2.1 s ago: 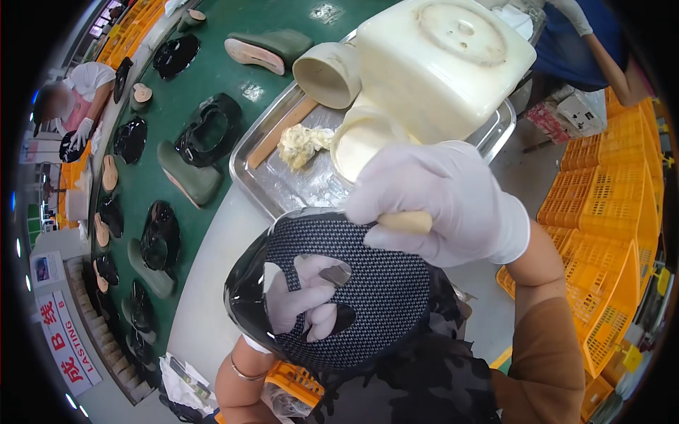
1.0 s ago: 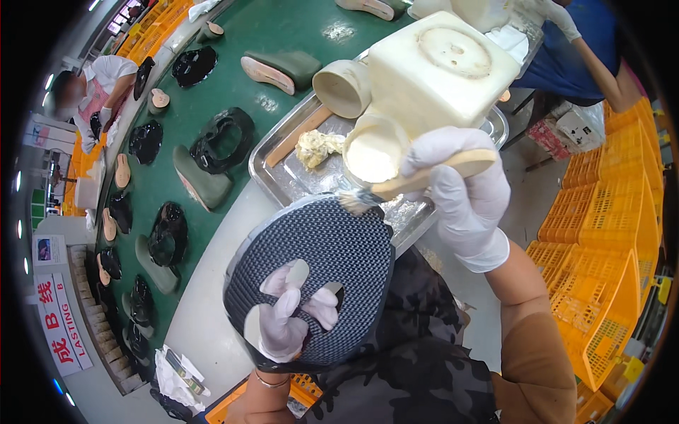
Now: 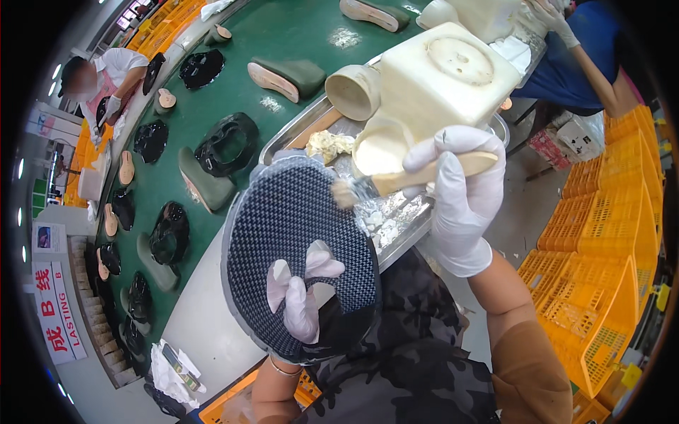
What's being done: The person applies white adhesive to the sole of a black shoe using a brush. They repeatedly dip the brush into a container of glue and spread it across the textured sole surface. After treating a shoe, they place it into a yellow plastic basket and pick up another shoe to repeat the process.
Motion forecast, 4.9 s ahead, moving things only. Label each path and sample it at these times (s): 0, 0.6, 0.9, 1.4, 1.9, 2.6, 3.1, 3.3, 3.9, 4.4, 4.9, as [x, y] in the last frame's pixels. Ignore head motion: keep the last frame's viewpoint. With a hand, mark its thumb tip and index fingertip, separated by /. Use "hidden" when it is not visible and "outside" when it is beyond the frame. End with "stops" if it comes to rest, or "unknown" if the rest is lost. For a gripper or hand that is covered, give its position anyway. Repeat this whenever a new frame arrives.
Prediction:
wooden glue brush: [414, 178] [402, 198] [400, 197] [394, 237] [410, 279] [393, 276] [434, 118] [422, 72] [422, 81] [423, 78] [451, 82]
glossy black shoe upper with mesh lining: [301, 260] [285, 256] [284, 257] [296, 263] [269, 285] [255, 302] [241, 223] [233, 219] [270, 221] [278, 148] [241, 77]
left hand: [295, 284]/[277, 250] [284, 283]/[254, 257] [276, 288]/[274, 251] [283, 294]/[271, 235] [261, 308]/[241, 268] [263, 299]/[233, 267] [234, 258]/[225, 228] [218, 233]/[229, 215] [257, 243]/[242, 215] [255, 171]/[245, 134] [228, 78]/[243, 64]
right hand: [445, 154]/[447, 135] [417, 161]/[413, 152] [420, 173]/[424, 148] [383, 242]/[396, 203] [405, 289]/[412, 246] [384, 287]/[398, 251] [456, 77]/[449, 66] [427, 22]/[419, 33] [423, 48]/[419, 52] [421, 62]/[420, 55] [454, 80]/[454, 84]

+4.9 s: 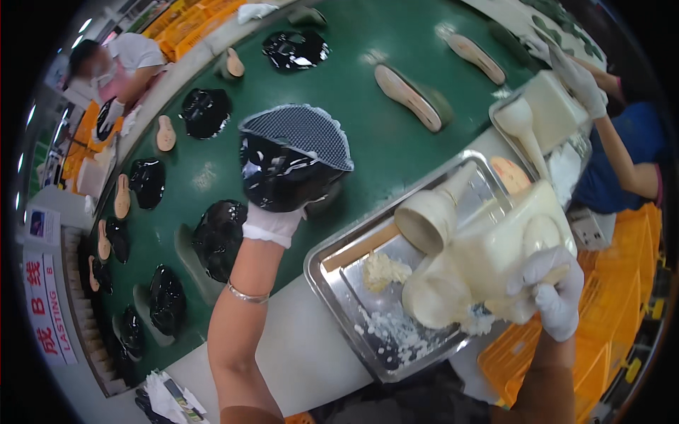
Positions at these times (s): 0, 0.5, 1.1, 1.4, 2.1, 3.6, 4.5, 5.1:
wooden glue brush: [530, 282] [505, 276] [503, 276] [505, 281] [510, 289] [527, 203] hidden hidden
glossy black shoe upper with mesh lining: [294, 157] [342, 356] [393, 373] [254, 328] [322, 118] [276, 213] stops
left hand: [276, 151]/[297, 133] [321, 368]/[330, 354] [383, 389]/[391, 366] [249, 352]/[243, 319] [303, 131]/[288, 114] outside [314, 414]/[294, 417] [302, 398]/[288, 400]
right hand: [535, 292]/[530, 275] [525, 249]/[520, 243] [521, 250]/[517, 244] [520, 260]/[518, 250] [513, 289]/[519, 277] [558, 193]/[545, 174] [551, 138]/[537, 125] [554, 132]/[542, 120]

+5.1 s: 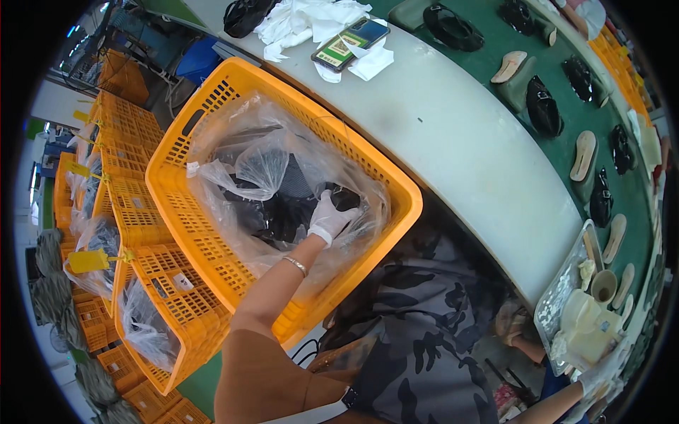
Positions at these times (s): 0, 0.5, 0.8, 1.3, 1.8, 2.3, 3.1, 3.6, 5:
wooden glue brush: hidden hidden hidden [603, 329] [597, 338] [601, 333] [583, 323] [605, 341] [599, 336]
glossy black shoe upper with mesh lining: hidden hidden [301, 217] [455, 68] [458, 116] [527, 218] [533, 244] [538, 307] [521, 315]
glossy black shoe upper with mesh lining: hidden hidden hidden [375, 48] [387, 121] [456, 120] stops
left hand: [355, 211]/[331, 191] [340, 206]/[331, 195] [302, 227]/[292, 188] [348, 104]/[358, 83] [394, 157]/[386, 139] [508, 215]/[515, 163] [531, 237]/[550, 221] [544, 296]/[540, 300] [529, 305]/[527, 296]
right hand: [624, 341]/[624, 335] [624, 340]/[624, 333] [623, 339]/[622, 332] [615, 341]/[618, 333] [609, 348]/[611, 341] [617, 343]/[618, 337] [574, 329]/[586, 323] [606, 352]/[608, 341] [601, 335]/[600, 327]

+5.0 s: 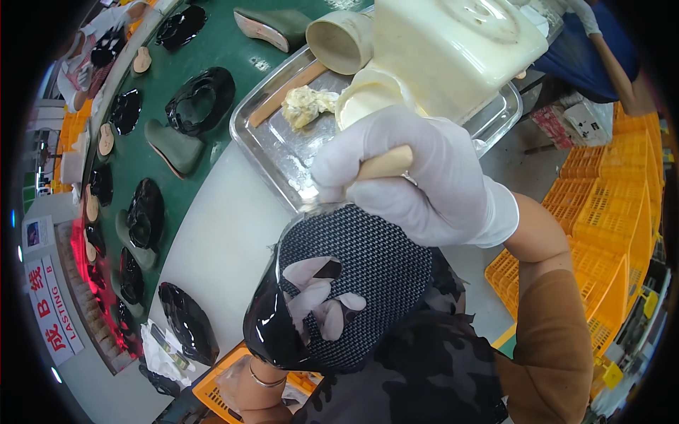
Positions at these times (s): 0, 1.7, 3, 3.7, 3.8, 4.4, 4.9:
wooden glue brush: [366, 172] [393, 177] [378, 232] [369, 289] [364, 276] [369, 293] [386, 197]
glossy black shoe upper with mesh lining: [339, 288] [297, 287] [246, 296] [260, 308] [264, 306] [243, 318] [215, 261]
left hand: [318, 292]/[322, 263] [291, 312]/[280, 280] [260, 303]/[238, 276] [261, 292]/[244, 259] [265, 286]/[249, 250] [259, 305]/[240, 302] [228, 285]/[217, 259]
right hand: [346, 196]/[339, 172] [443, 127]/[421, 115] [416, 207]/[413, 180] [359, 282]/[355, 245] [354, 284]/[360, 245] [374, 278]/[374, 247] [440, 214]/[443, 175]

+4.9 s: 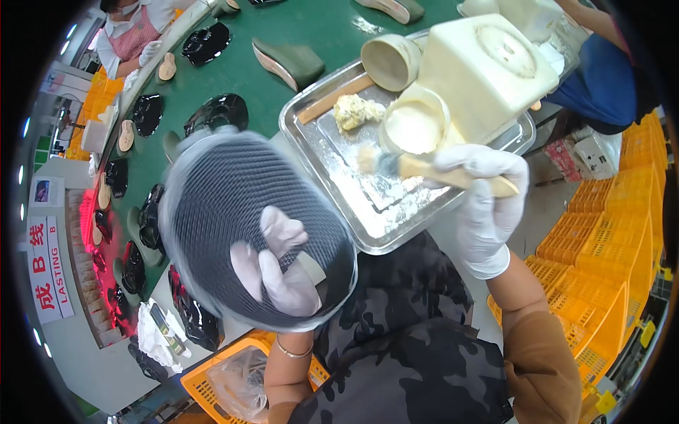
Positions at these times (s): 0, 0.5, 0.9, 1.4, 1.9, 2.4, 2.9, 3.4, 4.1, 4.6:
wooden glue brush: [435, 172] [438, 153] stops
glossy black shoe upper with mesh lining: [258, 228] [264, 238] [282, 231] [259, 188] [286, 28] [270, 53] [270, 69] stops
glossy black shoe upper with mesh lining: [195, 313] [195, 313] [195, 313] [195, 313] [195, 313] [195, 313] [192, 310] [183, 322] [224, 233] [262, 251]
left hand: [264, 255]/[256, 230] [255, 256]/[266, 232] [279, 259]/[260, 228] [290, 239]/[268, 209] [250, 201]/[226, 186] [249, 201]/[225, 186] [252, 196]/[224, 184] [253, 193]/[227, 182] [271, 259]/[230, 242] [262, 280]/[242, 247]
right hand: [475, 189]/[475, 162] [463, 174]/[463, 157] [420, 272]/[403, 251] [318, 227]/[305, 228] [306, 37]/[307, 27] [282, 57]/[280, 38] [217, 327]/[212, 327] [206, 338]/[199, 343] [306, 311]/[294, 310] [466, 179]/[470, 151]

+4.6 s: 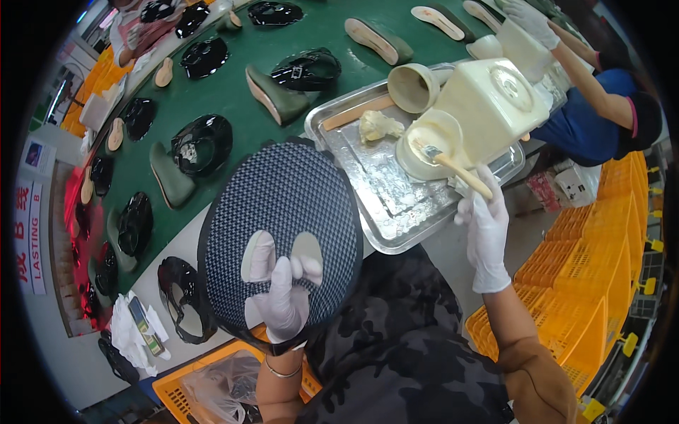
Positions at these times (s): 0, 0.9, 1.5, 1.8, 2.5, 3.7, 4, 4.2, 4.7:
wooden glue brush: [456, 170] [472, 143] [476, 177] [486, 145] [475, 161] [471, 165] [473, 186] [457, 194] [460, 222]
glossy black shoe upper with mesh lining: [280, 242] [339, 252] [378, 274] [368, 262] [328, 261] [332, 241] [323, 225] [308, 216] [303, 230]
left hand: [284, 267]/[267, 231] [326, 254]/[345, 233] [379, 259]/[386, 251] [372, 255]/[389, 250] [329, 262]/[336, 230] [343, 263]/[323, 234] [329, 246]/[315, 223] [312, 227]/[299, 200] [348, 220]/[335, 200]
right hand: [473, 191]/[475, 170] [497, 136]/[483, 130] [463, 166]/[460, 137] [485, 145]/[468, 133] [492, 154]/[476, 145] [498, 155]/[495, 139] [487, 176]/[492, 154] [454, 192]/[472, 162] [457, 226]/[464, 192]

